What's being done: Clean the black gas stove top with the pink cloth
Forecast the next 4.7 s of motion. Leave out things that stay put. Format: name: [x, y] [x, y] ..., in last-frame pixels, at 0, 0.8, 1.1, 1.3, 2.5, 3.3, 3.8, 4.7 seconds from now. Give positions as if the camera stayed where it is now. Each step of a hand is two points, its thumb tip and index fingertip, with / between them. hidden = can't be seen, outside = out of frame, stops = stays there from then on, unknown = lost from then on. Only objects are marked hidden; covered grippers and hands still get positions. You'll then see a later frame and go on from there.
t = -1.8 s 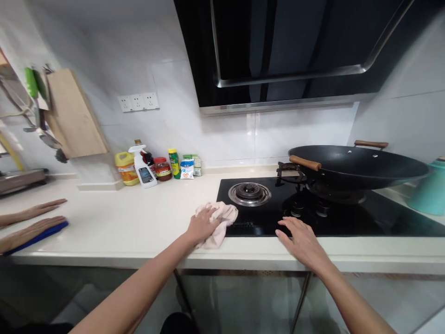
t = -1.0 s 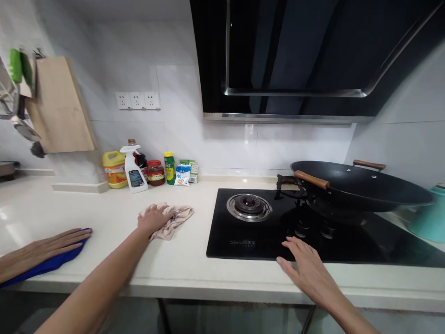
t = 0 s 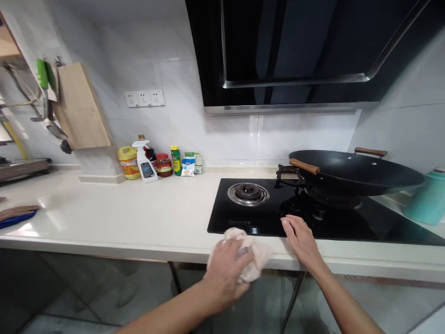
pink cloth: [241, 254] [190, 259] [140, 253] [157, 253] [290, 261] [284, 267] [280, 263] [244, 223]
left hand: [249, 279]/[254, 256] [183, 268]/[190, 253] [134, 262]/[142, 237] [153, 263]/[158, 240] [255, 248]/[264, 233] [222, 226]/[222, 221] [225, 228]/[224, 221] [221, 226]/[225, 222]
right hand: [283, 222]/[279, 222] [283, 231]/[277, 233] [290, 226]/[280, 228] [297, 221]/[284, 223] [274, 266]/[280, 237] [269, 243]/[270, 229] [262, 257]/[263, 247] [242, 215]/[246, 205]

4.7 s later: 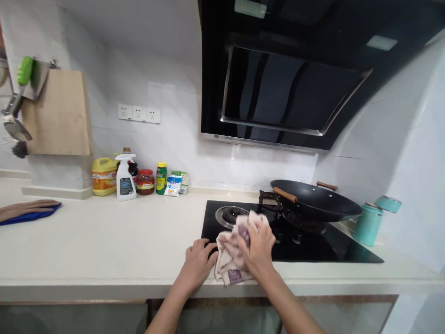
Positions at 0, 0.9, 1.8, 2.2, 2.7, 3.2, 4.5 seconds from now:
pink cloth: [240, 247] [249, 274] [256, 244] [249, 251] [232, 242] [236, 247] [255, 207]
left hand: [215, 251]/[218, 247] [215, 248]/[217, 242] [234, 222]/[230, 225] [232, 208]/[230, 213] [242, 203]/[239, 200] [257, 260]/[251, 242] [265, 208]/[263, 204]
right hand: [238, 238]/[241, 228] [257, 249]/[251, 250] [279, 215]/[285, 223] [273, 213]/[278, 217] [260, 245]/[260, 243] [328, 250]/[322, 251] unknown

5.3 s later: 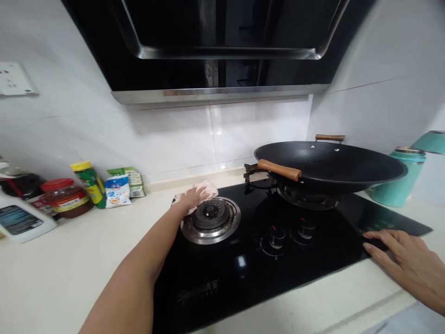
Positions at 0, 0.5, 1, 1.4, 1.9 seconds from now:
pink cloth: [197, 195] [182, 212] [175, 243] [199, 267] [243, 232]
left hand: [207, 194]/[206, 188] [191, 209]/[191, 204] [187, 245]/[191, 241] [221, 267]/[217, 254] [266, 232]/[250, 214]

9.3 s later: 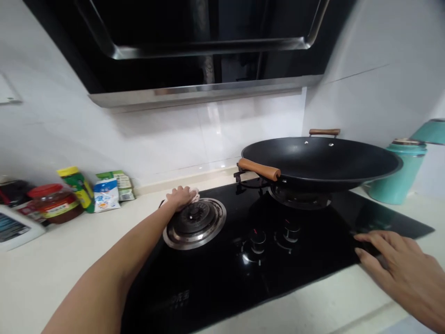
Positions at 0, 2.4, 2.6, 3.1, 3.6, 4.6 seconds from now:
pink cloth: [183, 198] outside outside outside outside outside
left hand: [196, 191]/[191, 192] outside outside outside outside [162, 324]/[174, 306]

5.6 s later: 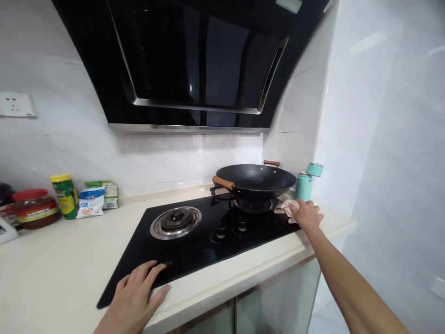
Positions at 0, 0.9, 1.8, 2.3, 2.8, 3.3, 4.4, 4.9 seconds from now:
pink cloth: [292, 211] [257, 246] [268, 248] [333, 230] [322, 231] [303, 239] [268, 230] [245, 221]
right hand: [291, 205]/[295, 204] [254, 247]/[253, 237] [268, 246]/[264, 237] [332, 230]/[334, 226] [313, 223]/[312, 211] [291, 228]/[297, 227] [266, 221]/[273, 219] [235, 212]/[245, 211]

